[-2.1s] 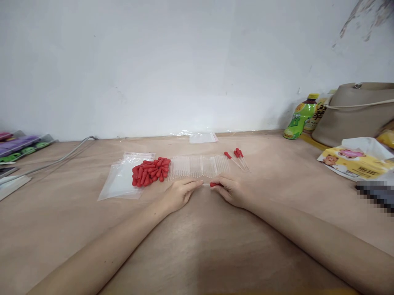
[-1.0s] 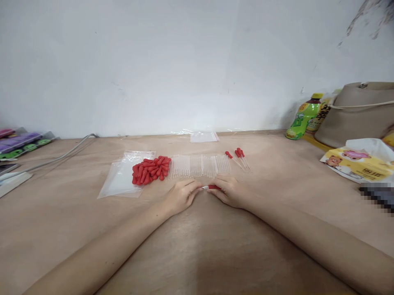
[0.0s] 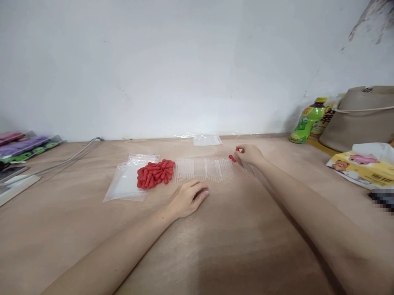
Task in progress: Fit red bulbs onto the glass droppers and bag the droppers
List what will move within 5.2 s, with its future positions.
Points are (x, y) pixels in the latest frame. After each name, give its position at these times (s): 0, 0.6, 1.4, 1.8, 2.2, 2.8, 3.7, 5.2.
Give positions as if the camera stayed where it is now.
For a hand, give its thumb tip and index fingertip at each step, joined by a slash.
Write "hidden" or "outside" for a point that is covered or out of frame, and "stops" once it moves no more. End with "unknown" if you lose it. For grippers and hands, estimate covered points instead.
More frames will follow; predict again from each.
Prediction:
clear glass dropper tube: hidden hidden (233, 169) (221, 178) (220, 178) (219, 185) (213, 193) (215, 194)
left hand: (207, 193)/(210, 190) (207, 192)/(209, 193) (168, 163)/(166, 162) (166, 165)/(165, 165) (166, 160)/(165, 160) (202, 197)/(204, 190) (205, 194)/(208, 196) (206, 196)/(209, 195)
right hand: (236, 152)/(236, 151) (235, 165)/(236, 167) (234, 170)/(234, 173) (228, 182)/(223, 176) (228, 183)/(222, 182) (225, 188)/(221, 188) (220, 194)/(210, 194) (220, 193)/(222, 200)

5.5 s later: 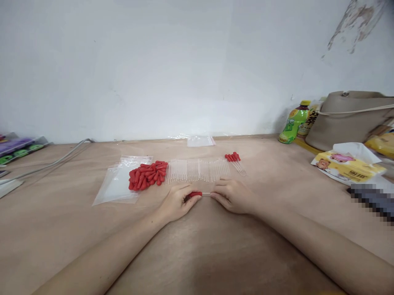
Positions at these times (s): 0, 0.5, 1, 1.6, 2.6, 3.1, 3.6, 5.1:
red rubber bulb: (195, 194) (233, 151) hidden hidden hidden hidden hidden hidden
clear glass dropper tube: (207, 193) (240, 157) hidden hidden hidden hidden hidden hidden
red rubber bulb: hidden hidden hidden hidden (158, 155) (159, 147) (194, 187) (197, 195)
clear glass dropper tube: hidden hidden hidden (226, 166) (213, 185) (213, 186) (212, 182) (208, 194)
left hand: (199, 195)/(202, 194) (198, 195)/(200, 188) (198, 195)/(201, 190) (198, 195)/(200, 192) (160, 160)/(161, 160) (161, 150)/(160, 151) (197, 189)/(200, 188) (200, 198)/(202, 199)
right hand: (213, 195)/(217, 199) (237, 157)/(242, 164) (233, 161)/(238, 168) (228, 167)/(232, 172) (220, 188)/(220, 190) (221, 187)/(220, 190) (220, 184)/(215, 184) (214, 193)/(213, 197)

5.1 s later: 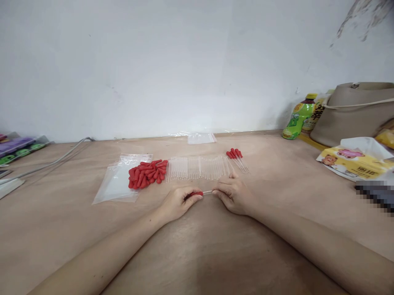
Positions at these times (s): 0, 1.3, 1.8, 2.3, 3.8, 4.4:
red rubber bulb: (198, 193) (237, 147) hidden hidden hidden hidden
clear glass dropper tube: (209, 193) (243, 154) hidden hidden hidden hidden
red rubber bulb: hidden hidden hidden hidden (187, 176) (197, 188)
clear glass dropper tube: hidden hidden hidden (227, 163) (215, 173) (211, 183)
left hand: (200, 196)/(203, 197) (200, 195)/(201, 192) (199, 195)/(201, 193) (200, 194)/(202, 193) (183, 172)/(180, 173) (200, 189)/(204, 189)
right hand: (215, 191)/(214, 195) (241, 155)/(244, 160) (237, 158)/(245, 163) (230, 163)/(233, 169) (224, 179)/(217, 176) (218, 186)/(215, 187)

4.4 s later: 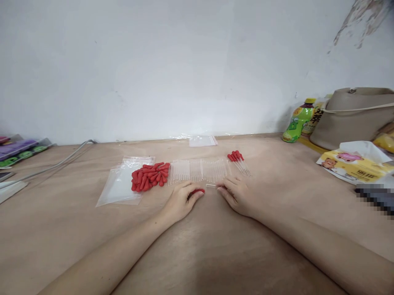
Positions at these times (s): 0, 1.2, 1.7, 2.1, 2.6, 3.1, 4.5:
red rubber bulb: (199, 191) (199, 194) (199, 195) (199, 196) (219, 162) hidden hidden
clear glass dropper tube: (213, 186) (214, 193) (210, 194) (210, 195) (228, 170) hidden hidden
left hand: (202, 192)/(206, 192) (203, 198)/(205, 194) (203, 199)/(205, 196) (203, 199)/(205, 197) (201, 195)/(201, 182) (202, 196)/(203, 189) (202, 196)/(203, 193)
right hand: (220, 189)/(217, 189) (221, 194)/(214, 190) (217, 194)/(215, 198) (215, 194)/(219, 201) (231, 171)/(233, 178) (237, 163)/(242, 169) (231, 167)/(232, 168)

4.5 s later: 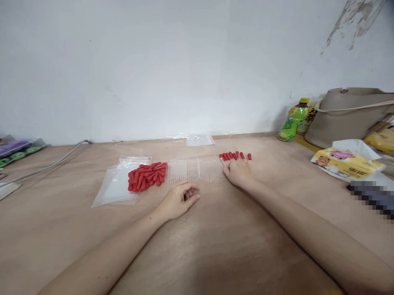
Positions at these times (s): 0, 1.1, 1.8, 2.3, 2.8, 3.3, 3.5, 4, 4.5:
red rubber bulb: hidden (163, 163) (199, 185) (197, 185) (198, 190) (197, 189) (196, 189) (197, 194) (197, 193)
clear glass dropper tube: (223, 165) (217, 171) (213, 177) (209, 183) (208, 189) (209, 188) (208, 187) (208, 192) (207, 192)
left hand: (198, 195)/(200, 192) (168, 163)/(163, 167) (199, 184)/(197, 185) (201, 188)/(197, 185) (202, 192)/(204, 192) (201, 192)/(203, 190) (201, 192)/(202, 189) (202, 196)/(203, 194) (202, 195)/(204, 194)
right hand: (228, 166)/(229, 167) (224, 176)/(218, 173) (222, 181)/(217, 180) (217, 187)/(212, 186) (216, 189)/(211, 189) (217, 188)/(213, 187) (217, 189)/(213, 190) (213, 191)/(212, 195) (210, 190)/(214, 198)

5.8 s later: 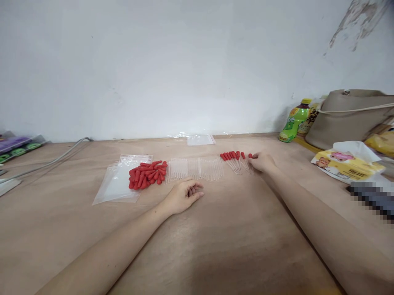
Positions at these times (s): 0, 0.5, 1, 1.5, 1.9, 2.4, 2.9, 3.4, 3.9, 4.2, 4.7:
red rubber bulb: hidden hidden hidden hidden hidden (165, 162) (180, 170) (194, 186) (193, 187) (196, 194) (194, 193)
clear glass dropper tube: hidden hidden hidden (219, 167) (216, 159) (209, 179) (210, 178) (206, 185) (204, 187) (206, 193) (206, 191)
glass dropper with red bulb: (251, 159) (242, 162) hidden hidden hidden hidden hidden hidden hidden hidden hidden
left hand: (202, 193)/(204, 189) (202, 193)/(204, 190) (202, 193)/(204, 190) (202, 193)/(204, 190) (190, 179)/(188, 181) (171, 165)/(169, 166) (179, 169)/(182, 166) (193, 185)/(192, 185) (197, 191)/(198, 189) (198, 196)/(202, 197) (199, 195)/(201, 194)
right hand: (248, 159)/(251, 161) (241, 165)/(241, 163) (235, 157)/(236, 160) (224, 166)/(225, 170) (221, 165)/(223, 169) (220, 183)/(215, 181) (224, 183)/(214, 177) (214, 188)/(210, 188) (212, 191)/(206, 190) (212, 192)/(207, 195) (214, 192)/(211, 193)

